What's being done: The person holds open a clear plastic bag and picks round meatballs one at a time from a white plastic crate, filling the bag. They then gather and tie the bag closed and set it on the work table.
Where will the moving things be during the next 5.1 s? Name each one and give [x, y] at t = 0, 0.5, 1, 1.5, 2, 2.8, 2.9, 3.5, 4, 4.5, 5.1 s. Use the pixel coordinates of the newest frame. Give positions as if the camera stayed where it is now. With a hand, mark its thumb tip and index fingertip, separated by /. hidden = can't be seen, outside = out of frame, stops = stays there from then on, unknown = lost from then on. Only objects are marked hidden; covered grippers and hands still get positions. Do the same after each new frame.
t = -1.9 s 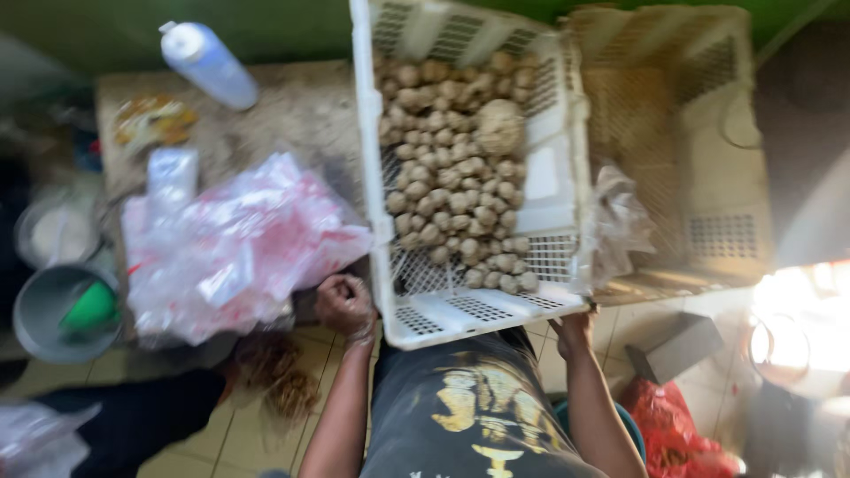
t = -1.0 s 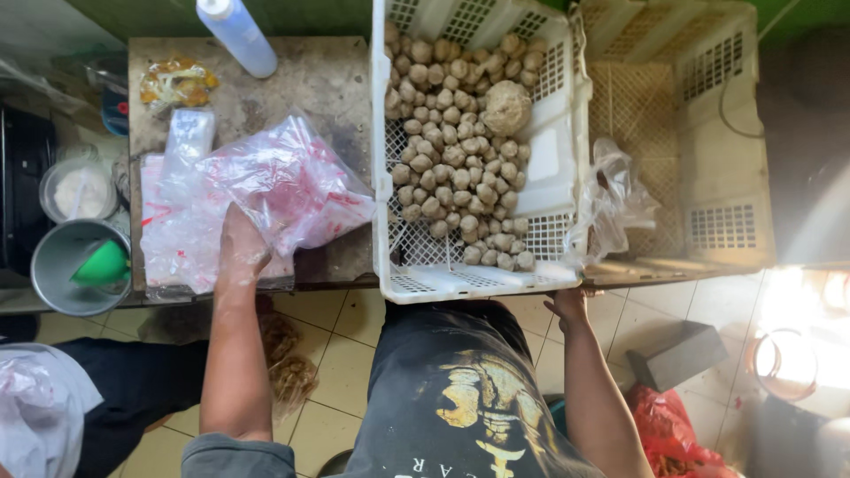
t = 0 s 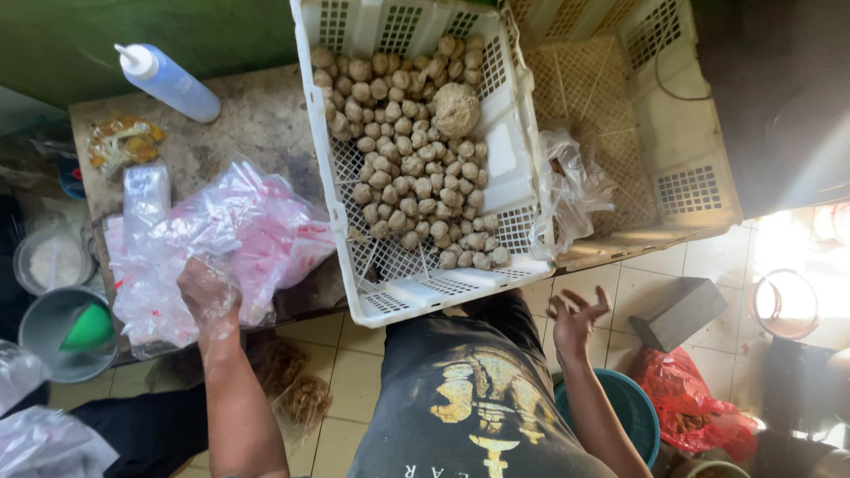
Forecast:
clear plastic bag with red print: hidden hidden hidden hidden hidden [246, 290] [238, 300] [206, 303] [213, 289] [151, 349] [237, 375]
bundle of pink-printed plastic bags: [250, 239] [232, 247] [257, 216] [247, 216] [262, 215] [226, 198] [235, 203] [265, 195] stops
left hand: [219, 256]/[216, 257] [221, 282]/[191, 287] [318, 234]/[291, 196] [295, 295]/[286, 268] [269, 288]/[268, 268] [239, 295]/[232, 282] [232, 291]/[224, 282] [274, 297]/[262, 284] [263, 292]/[250, 283] [153, 354]/[137, 348] [114, 346]/[108, 345]
right hand: [557, 299]/[594, 288] [534, 292]/[550, 278] [318, 379]/[292, 359] [279, 280]/[265, 244] [284, 280]/[276, 243] [249, 282]/[250, 265] [261, 285]/[267, 277] [253, 297]/[238, 270] [249, 304]/[232, 275] [229, 329]/[223, 301] [254, 325]/[238, 301]

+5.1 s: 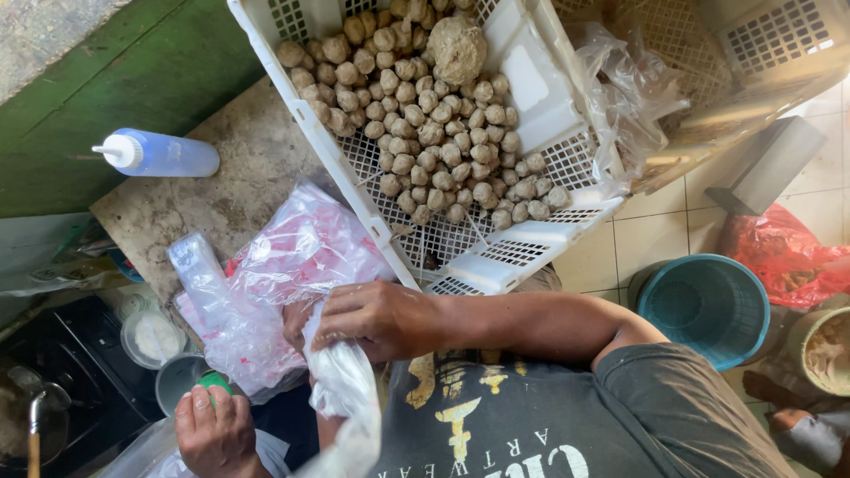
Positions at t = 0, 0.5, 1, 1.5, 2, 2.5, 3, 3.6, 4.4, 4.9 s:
clear plastic bag with red print: [343, 392] [469, 228] [481, 257] [498, 267] [437, 209] [435, 235] [408, 231] [436, 248] [501, 184] [482, 219]
left hand: [229, 395]/[224, 396] [224, 370]/[219, 348] [457, 238]/[450, 205] [459, 222]/[461, 186] [476, 218]/[466, 222] [467, 276]/[477, 258] [457, 270]/[449, 264] [428, 292]/[397, 296] [466, 195]/[479, 145] [520, 280]/[529, 274]
right hand: [342, 358]/[319, 344] [486, 192]/[478, 172] [498, 207]/[493, 201] [523, 211]/[528, 212] [481, 270]/[489, 248] [471, 280]/[475, 269] [467, 291]/[471, 258] [524, 230]/[529, 235] [525, 248]/[520, 259] [483, 209]/[470, 183]

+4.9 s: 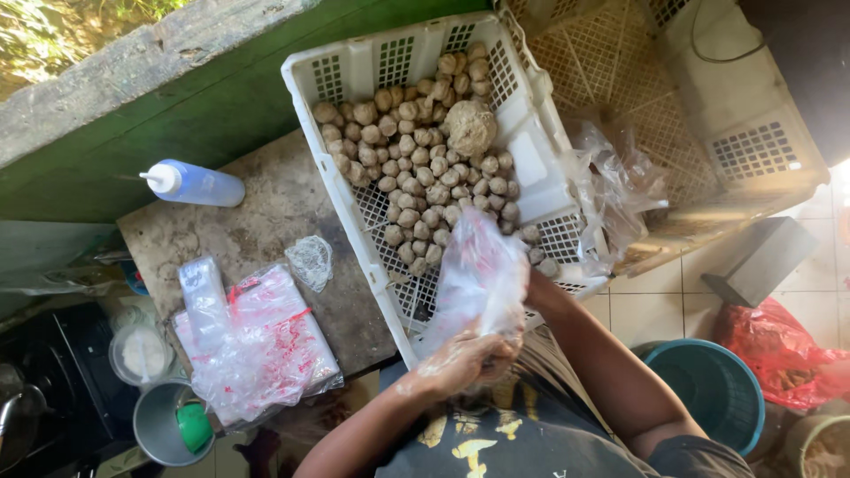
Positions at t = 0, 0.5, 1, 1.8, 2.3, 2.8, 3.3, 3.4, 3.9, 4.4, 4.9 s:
clear plastic bag with red print: [478, 279] [484, 221] [466, 308] [447, 274] [427, 287] [426, 286] [434, 306] [438, 306] [444, 298] [437, 307] [430, 311]
small round meatball: hidden hidden hidden [495, 230] [440, 289] [441, 289] hidden hidden hidden hidden hidden
small round meatball: hidden hidden hidden hidden hidden [490, 220] [517, 258] [523, 266] hidden hidden hidden
left hand: [508, 342]/[517, 337] [455, 269]/[445, 201] [449, 342]/[444, 338] [454, 301]/[454, 289] [406, 304]/[414, 278] [405, 308]/[413, 282] [413, 341]/[404, 308] [427, 345]/[416, 322] [430, 341]/[447, 337] [412, 349]/[417, 341] [407, 334]/[416, 318]
right hand: [480, 269]/[471, 243] [530, 238]/[497, 189] [529, 286]/[500, 279] [492, 204]/[472, 223] [486, 229]/[464, 203] [476, 240]/[466, 231] [507, 262]/[482, 232] [505, 276]/[486, 261] [481, 201]/[472, 176] [470, 218]/[468, 195] [450, 278]/[443, 261]

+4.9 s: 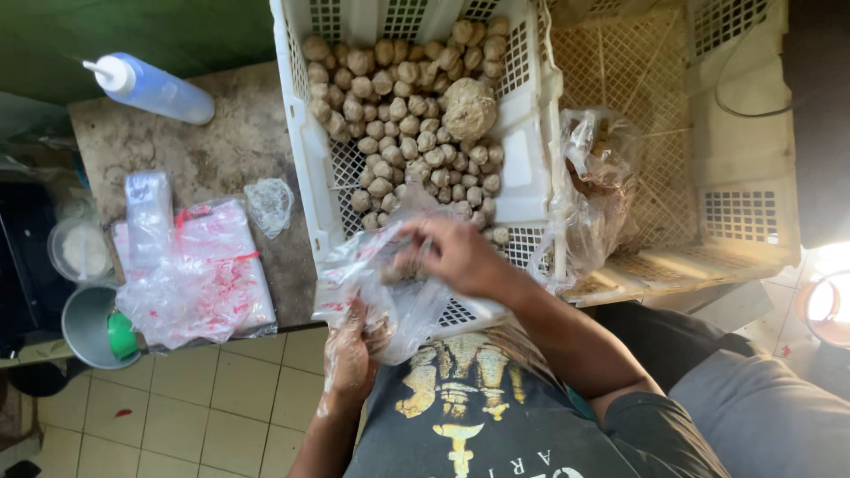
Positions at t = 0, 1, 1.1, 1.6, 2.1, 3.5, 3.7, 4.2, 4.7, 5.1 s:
clear plastic bag with red print: [385, 285] [379, 290] [383, 289] [394, 295] [379, 292] [374, 301] [361, 292] [370, 291] [355, 294] [372, 290]
left hand: [355, 303]/[370, 288] [340, 323]/[349, 303] [344, 325]/[351, 307] [371, 315]/[382, 298] [340, 328]/[341, 305] [350, 333]/[366, 310] [313, 328]/[338, 298] [333, 328]/[349, 297] [297, 318]/[324, 279] [326, 324]/[346, 296]
right hand: [410, 260]/[410, 241] [427, 233]/[421, 228] [465, 186]/[466, 176] [430, 258]/[415, 258] [468, 189]/[480, 170] [393, 284]/[380, 291] [404, 264]/[395, 267] [468, 188]/[471, 175] [406, 197]/[413, 192] [430, 206]/[442, 197]

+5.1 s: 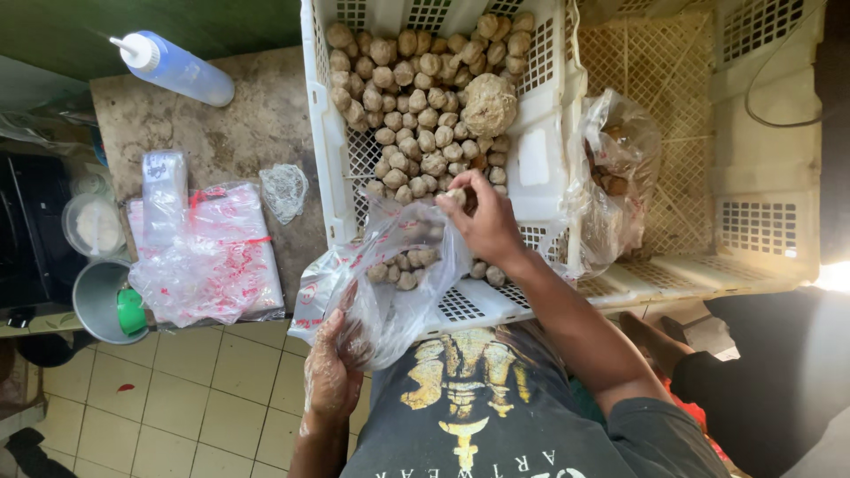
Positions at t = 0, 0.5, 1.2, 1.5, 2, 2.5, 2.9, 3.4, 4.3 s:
clear plastic bag with red print: [382, 281] [373, 283] [387, 285] [408, 300] [418, 298] [393, 289] [404, 286] [380, 284] [375, 279]
left hand: [335, 312]/[356, 285] [320, 320]/[342, 292] [347, 321]/[369, 287] [354, 335]/[374, 301] [370, 340]/[386, 317] [333, 335]/[349, 308] [349, 331]/[363, 302] [330, 315]/[344, 280] [336, 311]/[353, 291]
right hand: [445, 201]/[457, 192] [449, 189]/[459, 157] [436, 291]/[422, 239] [498, 260]/[491, 256] [448, 180]/[456, 165] [445, 157]/[436, 135] [461, 173]/[452, 156] [444, 195]/[440, 192] [401, 271]/[395, 253]

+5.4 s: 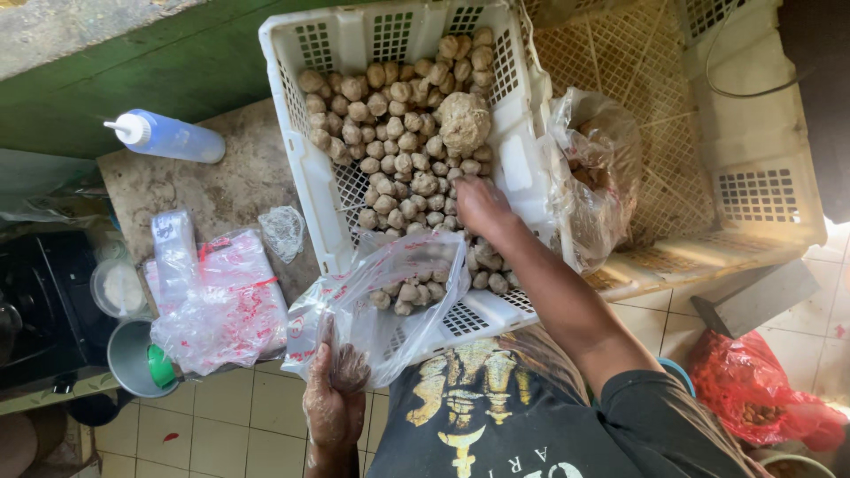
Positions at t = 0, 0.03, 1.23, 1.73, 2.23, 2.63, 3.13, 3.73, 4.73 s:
clear plastic bag with red print: [379, 305] [378, 305] [390, 310] [395, 309] [401, 315] [380, 325] [383, 323] stops
left hand: [322, 354]/[333, 323] [322, 357]/[333, 327] [333, 360]/[341, 332] [337, 351]/[351, 320] [345, 341]/[361, 298] [322, 350]/[334, 310] [339, 365]/[355, 329] [340, 365]/[354, 329] [349, 362]/[363, 344]
right hand: [453, 197]/[448, 186] [459, 198]/[453, 183] [473, 201]/[469, 187] [465, 208]/[471, 189] [437, 210]/[441, 210] [423, 294]/[406, 273] [417, 311]/[403, 288] [460, 220]/[456, 212] [422, 212]/[416, 194]

